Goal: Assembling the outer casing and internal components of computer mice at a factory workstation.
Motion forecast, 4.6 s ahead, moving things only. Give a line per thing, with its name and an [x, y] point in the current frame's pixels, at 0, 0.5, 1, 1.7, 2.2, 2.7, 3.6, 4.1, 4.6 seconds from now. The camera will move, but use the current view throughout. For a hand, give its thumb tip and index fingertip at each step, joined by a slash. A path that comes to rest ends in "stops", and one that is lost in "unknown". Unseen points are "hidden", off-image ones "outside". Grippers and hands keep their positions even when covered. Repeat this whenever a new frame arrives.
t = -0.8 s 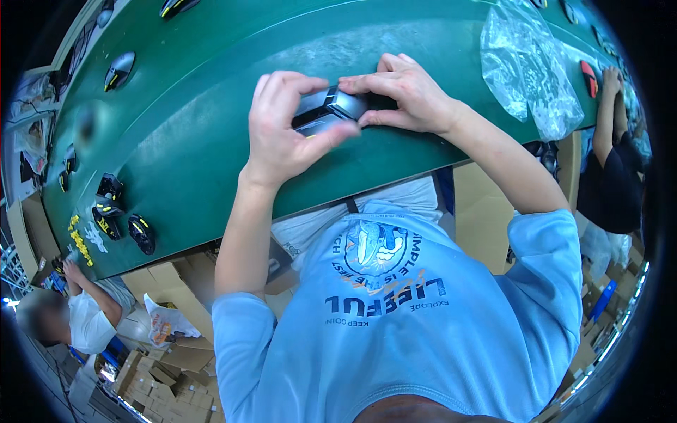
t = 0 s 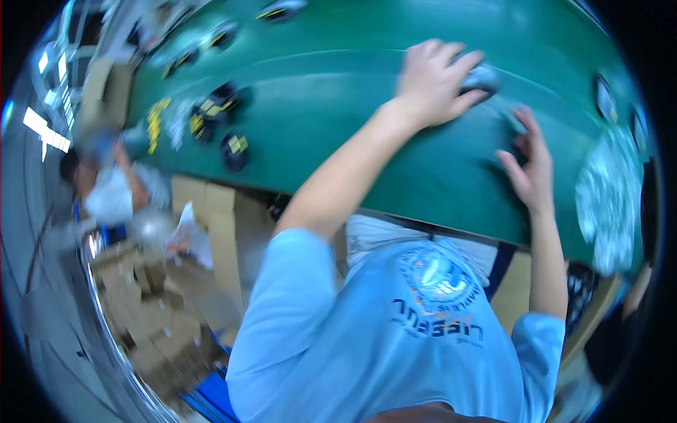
gray and black mouse with yellow buttons: [474, 82] [606, 108] stops
gray and black mouse body with yellow buttons: [235, 151] [235, 151] [337, 120] [456, 147] [443, 146] [454, 145] [456, 152] [450, 148] [433, 131]
left hand: [483, 98]/[476, 56] [256, 160]/[227, 156] [336, 102]/[331, 102] [455, 174]/[457, 118] [442, 159]/[446, 118] [455, 164]/[469, 127] [455, 166]/[464, 135] [451, 162]/[459, 132] [435, 141]/[441, 112]
right hand: [501, 150]/[521, 106] [499, 151]/[504, 120] [597, 196]/[602, 189] [614, 207]/[615, 207] [612, 205]/[617, 201] [473, 155]/[473, 144] [469, 172]/[469, 156] [456, 180]/[455, 155] [544, 289]/[551, 289]

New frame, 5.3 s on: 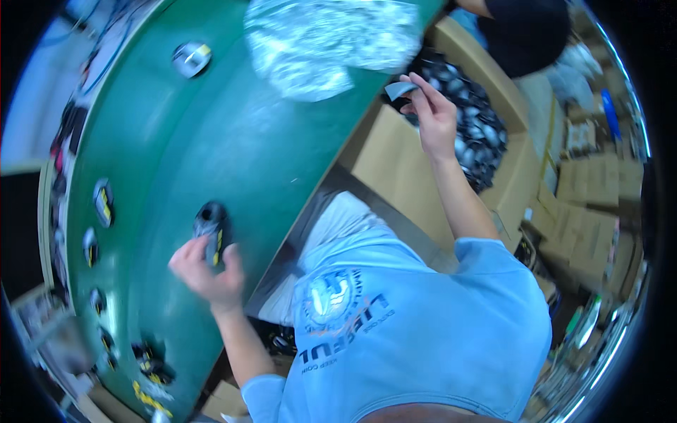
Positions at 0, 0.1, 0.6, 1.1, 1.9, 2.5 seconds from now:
curved gray mouse cover: [400, 91] [351, 114] [241, 212] [256, 232] [227, 205] [227, 207]
left hand: [229, 240]/[205, 235] [275, 242]/[260, 218] [260, 231]/[249, 227] [277, 243]/[264, 240] [244, 230]/[204, 215] [230, 229]/[197, 220]
right hand: [413, 89]/[407, 73] [365, 120]/[359, 97] [260, 227]/[231, 182] [274, 247]/[242, 222] [245, 213]/[212, 202] [245, 208]/[215, 199]

